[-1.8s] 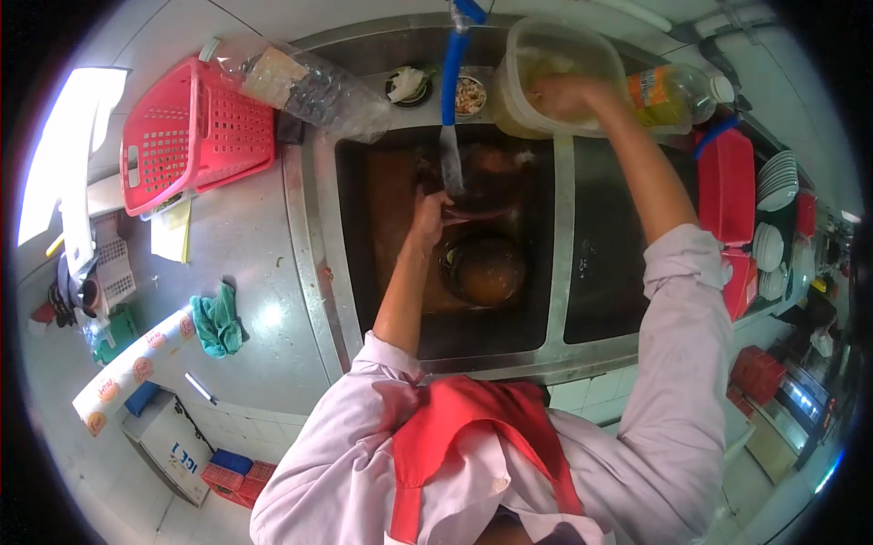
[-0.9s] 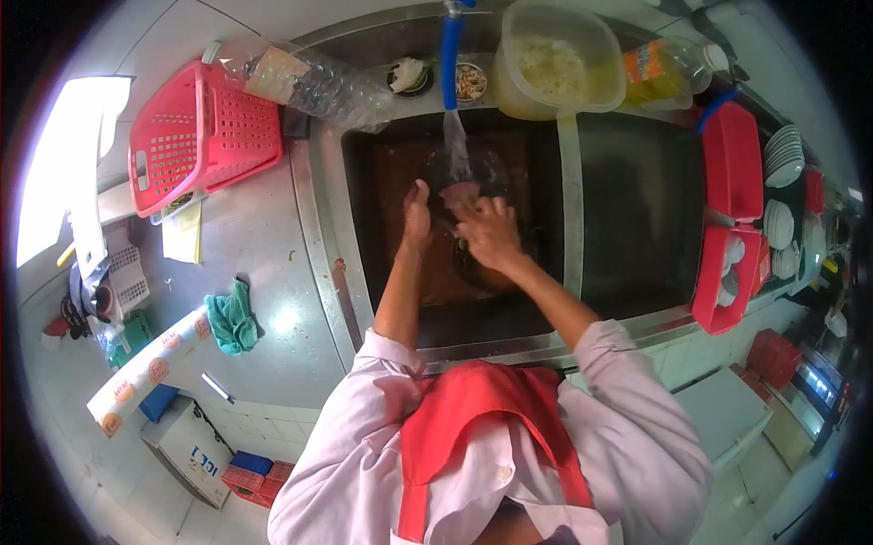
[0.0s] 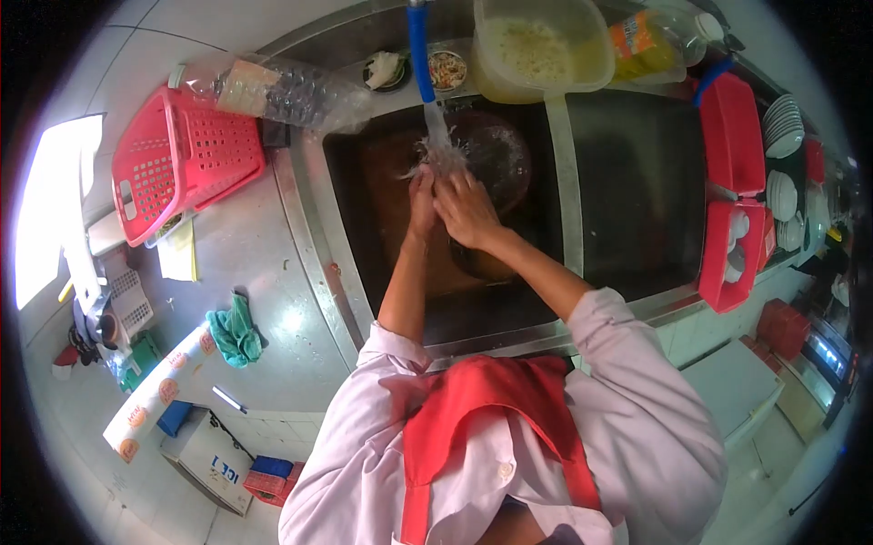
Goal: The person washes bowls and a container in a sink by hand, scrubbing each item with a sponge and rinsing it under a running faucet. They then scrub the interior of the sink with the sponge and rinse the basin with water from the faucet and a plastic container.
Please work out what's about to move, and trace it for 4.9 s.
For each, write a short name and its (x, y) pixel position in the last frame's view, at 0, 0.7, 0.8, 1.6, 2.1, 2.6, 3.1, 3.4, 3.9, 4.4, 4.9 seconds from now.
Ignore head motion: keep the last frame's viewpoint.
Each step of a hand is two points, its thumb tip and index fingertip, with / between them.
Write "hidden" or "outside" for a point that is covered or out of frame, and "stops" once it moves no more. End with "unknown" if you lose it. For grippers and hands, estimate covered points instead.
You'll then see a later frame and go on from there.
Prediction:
orange-brown sponge: (447, 169) (469, 194) (479, 181) (457, 144) (506, 150) (713, 191) (642, 155) (660, 142) (528, 42) (540, 40) (443, 160)
shallow brown dish: (480, 163) (433, 184) (433, 171) (449, 192) (443, 188) (674, 160) (636, 151) hidden hidden hidden hidden
shallow brown dish: hidden hidden hidden hidden hidden (455, 163) (455, 162) (452, 161) (474, 158) (473, 153) (458, 202)
left hand: (422, 163)/(438, 158) (396, 152)/(415, 164) (395, 151)/(414, 160) (413, 166)/(420, 164) (393, 187)/(413, 175) (433, 180)/(432, 184) (435, 185)/(427, 193) (425, 184)/(417, 187) (451, 173)/(427, 160) (447, 184)/(455, 187) (429, 226)/(424, 204)
right hand: (451, 200)/(442, 170) (462, 206)/(452, 183) (462, 199)/(458, 177) (443, 149)/(443, 145) (475, 154)/(503, 127) (669, 174)/(695, 153) (632, 160)/(648, 152) (658, 136)/(664, 139) (517, 41)/(529, 34) (521, 59)/(532, 57) (433, 176)/(438, 163)

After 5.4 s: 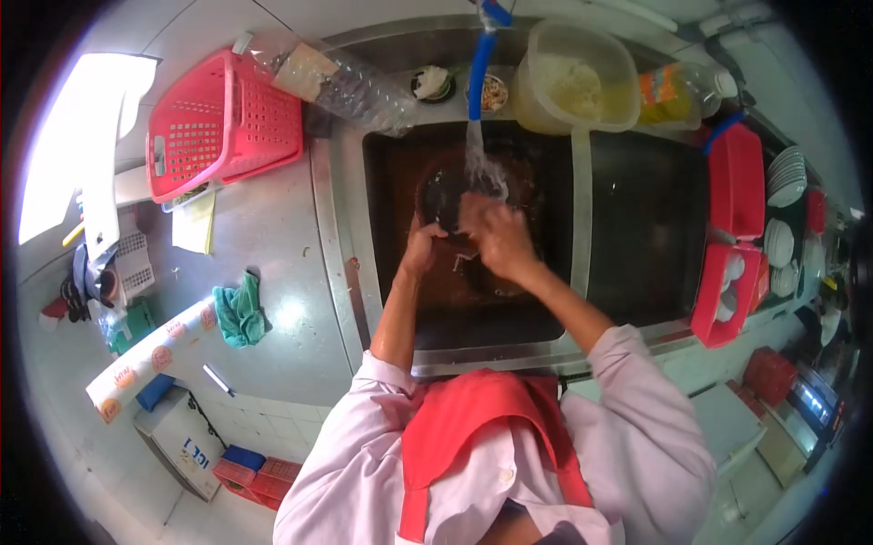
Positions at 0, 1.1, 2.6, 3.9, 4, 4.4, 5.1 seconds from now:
orange-brown sponge: (476, 211) (470, 234) (481, 169) (622, 201) (639, 191) (571, 85) (451, 226)
shallow brown dish: (461, 204) (461, 210) (464, 213) (611, 196) (610, 184) hidden hidden
shallow brown dish: hidden hidden (521, 175) (498, 166) (507, 176) (497, 193) (460, 196)
left hand: (443, 231)/(434, 192) (429, 197)/(436, 196) (431, 198)/(440, 191) (472, 187)/(478, 190) (464, 192)/(473, 196) (469, 213)/(476, 200) (430, 201)/(418, 184)
right hand: (476, 222)/(470, 199) (471, 243)/(465, 233) (469, 170)/(469, 170) (615, 196)/(629, 184) (633, 175)/(646, 163) (575, 95)/(575, 79) (450, 224)/(448, 213)

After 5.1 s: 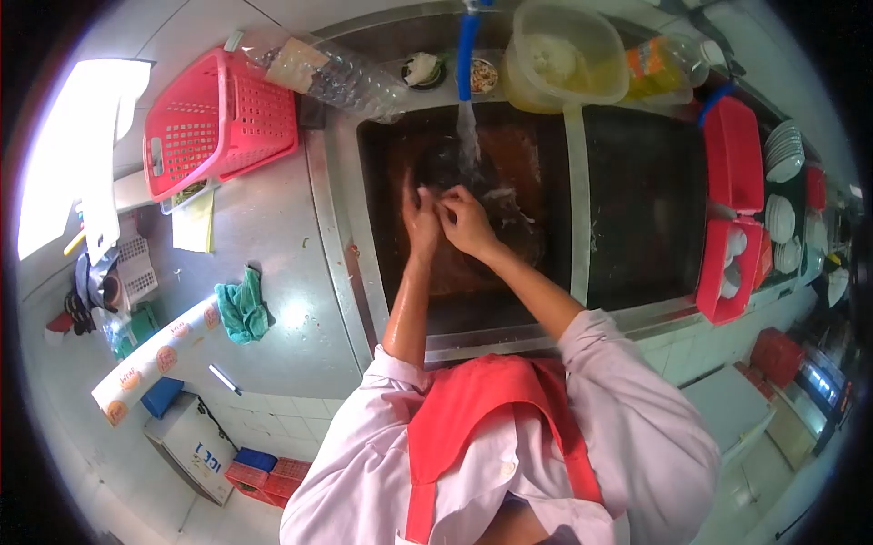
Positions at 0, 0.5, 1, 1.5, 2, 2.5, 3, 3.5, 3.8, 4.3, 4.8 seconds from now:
orange-brown sponge: (449, 208) (481, 188) (477, 164) (470, 190) (484, 190) (476, 191) (515, 147) (490, 146) (495, 167) (656, 164) (615, 176)
shallow brown dish: (456, 177) (459, 184) (480, 176) (472, 180) (475, 175) (458, 180) (463, 159) (474, 187) (449, 167) (604, 174) (607, 168)
left hand: (426, 184)/(414, 168) (430, 186)/(422, 173) (455, 180)/(447, 167) (435, 182)/(438, 171) (440, 169)/(437, 157) (426, 170)/(425, 153) (413, 138)/(441, 141) (447, 158)/(453, 160) (414, 165)/(435, 156) (473, 221)/(468, 214) (488, 238)/(492, 237)
right hand: (448, 206)/(445, 195) (472, 184)/(475, 180) (474, 175)/(479, 166) (473, 190)/(474, 181) (478, 208)/(482, 195) (474, 211)/(463, 187) (494, 140)/(492, 138) (475, 152)/(469, 141) (483, 176)/(490, 151) (613, 174)/(631, 136) (606, 182)/(618, 171)

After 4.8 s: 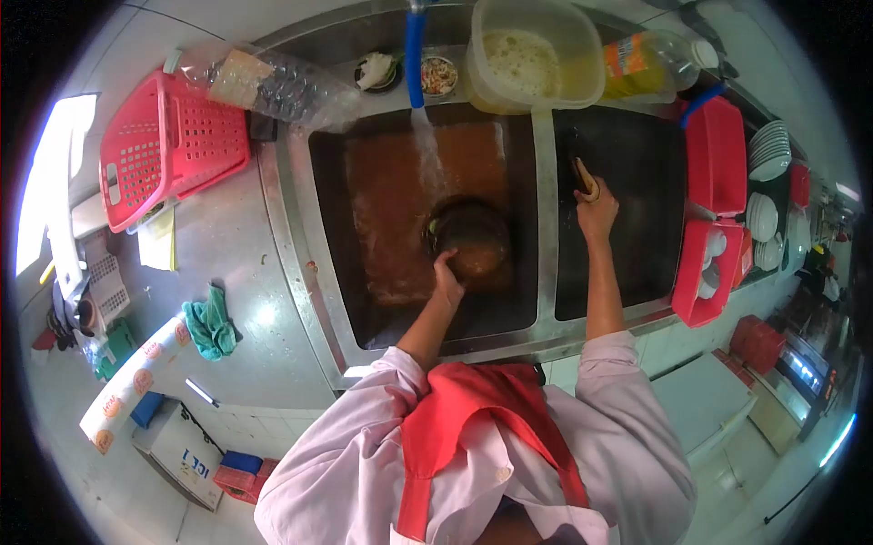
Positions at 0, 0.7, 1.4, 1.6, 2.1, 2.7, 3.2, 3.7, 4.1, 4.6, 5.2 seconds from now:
orange-brown sponge: (587, 180) (530, 25) (443, 164) (445, 189) (430, 165) (430, 198) (424, 152) (417, 192) (570, 165) (595, 150) (483, 185)
dark round bowl: (469, 241) (447, 181) (449, 183) (432, 168) (452, 188) (450, 181) (430, 188) (425, 197) (518, 180) (584, 148) hidden
dark round bowl: hidden hidden hidden hidden hidden hidden hidden (465, 183) (465, 183) (445, 183) (439, 184)
left hand: (452, 244)/(457, 241) (424, 186)/(406, 187) (409, 171)/(418, 161) (394, 164)/(408, 155) (412, 183)/(411, 175) (408, 158)/(420, 158) (399, 166)/(409, 157) (397, 173)/(414, 163) (452, 187)/(455, 183) (424, 189)/(409, 196) (424, 192)/(422, 190)
right hand: (577, 186)/(590, 174) (543, 40)/(547, 21) (435, 175)/(438, 164) (445, 201)/(439, 182) (429, 181)/(425, 164) (424, 203)/(429, 176) (414, 160)/(424, 141) (417, 201)/(414, 176) (549, 159)/(556, 153) (581, 148)/(598, 141) (474, 193)/(474, 175)

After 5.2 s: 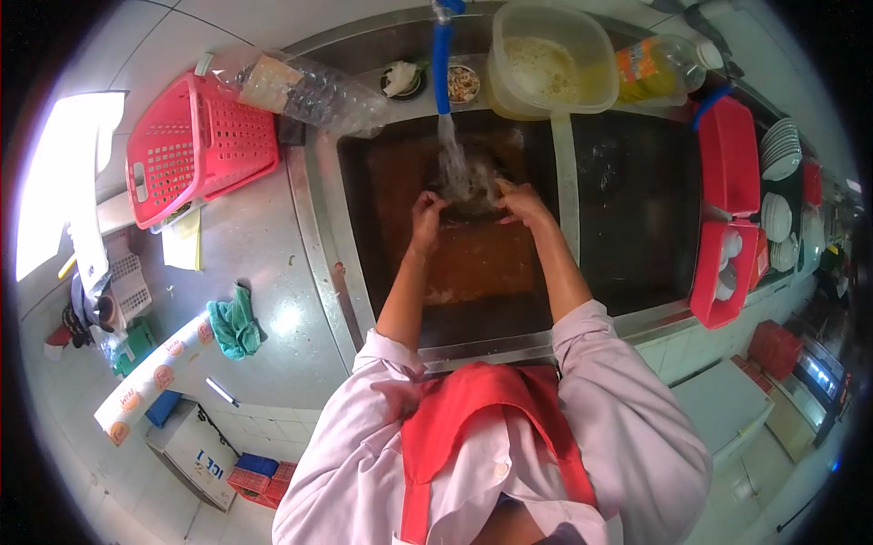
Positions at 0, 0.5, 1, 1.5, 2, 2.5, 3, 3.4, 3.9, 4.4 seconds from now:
orange-brown sponge: (506, 189) (455, 175) (462, 211) (460, 213) (509, 149) (468, 162) (582, 202) (617, 156) (522, 59) (514, 64)
dark round bowl: (467, 185) (477, 177) (463, 190) (465, 190) (474, 189) (478, 189) (553, 201) (614, 170) hidden hidden
dark round bowl: hidden hidden hidden hidden hidden hidden (465, 174) (468, 186) (462, 199) (475, 169)
left hand: (449, 196)/(447, 195) (435, 171)/(428, 168) (423, 184)/(419, 180) (428, 175)/(434, 178) (434, 166)/(453, 165) (433, 164)/(442, 162) (483, 191)/(487, 191) (453, 204)/(435, 203) (453, 196)/(440, 203) (455, 190)/(447, 159)
right hand: (498, 197)/(497, 180) (456, 197)/(444, 175) (471, 229)/(455, 203) (462, 234)/(445, 217) (490, 139)/(495, 141) (453, 172)/(459, 149) (567, 183)/(568, 172) (610, 162)/(620, 155) (517, 56)/(524, 40) (511, 76)/(509, 59)

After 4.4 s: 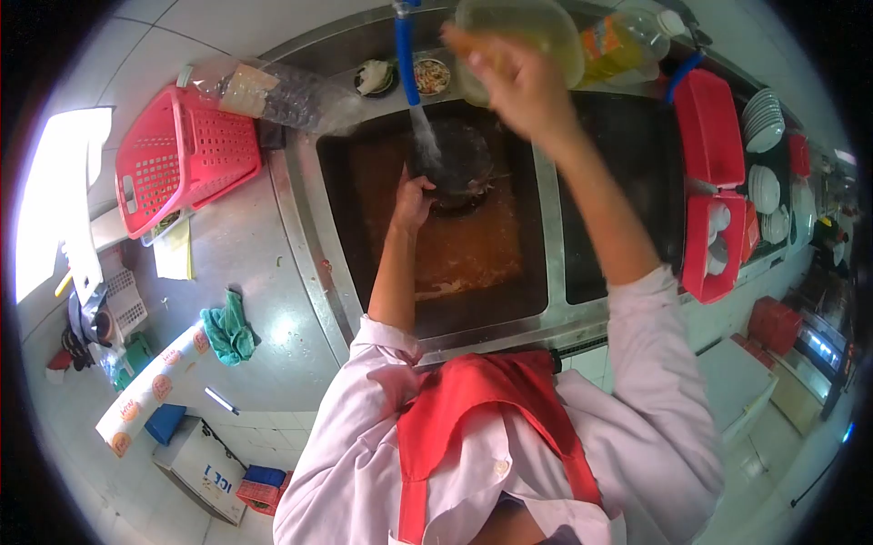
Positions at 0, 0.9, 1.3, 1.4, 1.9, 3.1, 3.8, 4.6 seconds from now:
orange-brown sponge: (475, 49) (427, 167) (434, 156) (431, 183) (471, 146) (454, 167) (522, 149) (620, 83)
dark round bowl: (452, 158) (471, 189) (464, 164) (449, 162) (440, 168) (486, 171) (526, 169) (667, 158)
left hand: (433, 180)/(423, 151) (446, 211)/(441, 181) (444, 196)/(440, 159) (429, 194)/(425, 155) (401, 153)/(424, 149) (411, 166)/(434, 158) (429, 169)/(441, 159) (438, 193)/(436, 193)
right hand: (471, 60)/(470, 46) (438, 174)/(437, 166) (440, 174)/(438, 162) (445, 194)/(438, 181) (445, 144)/(457, 152) (444, 173)/(445, 147) (517, 139)/(515, 143) (638, 68)/(626, 72)

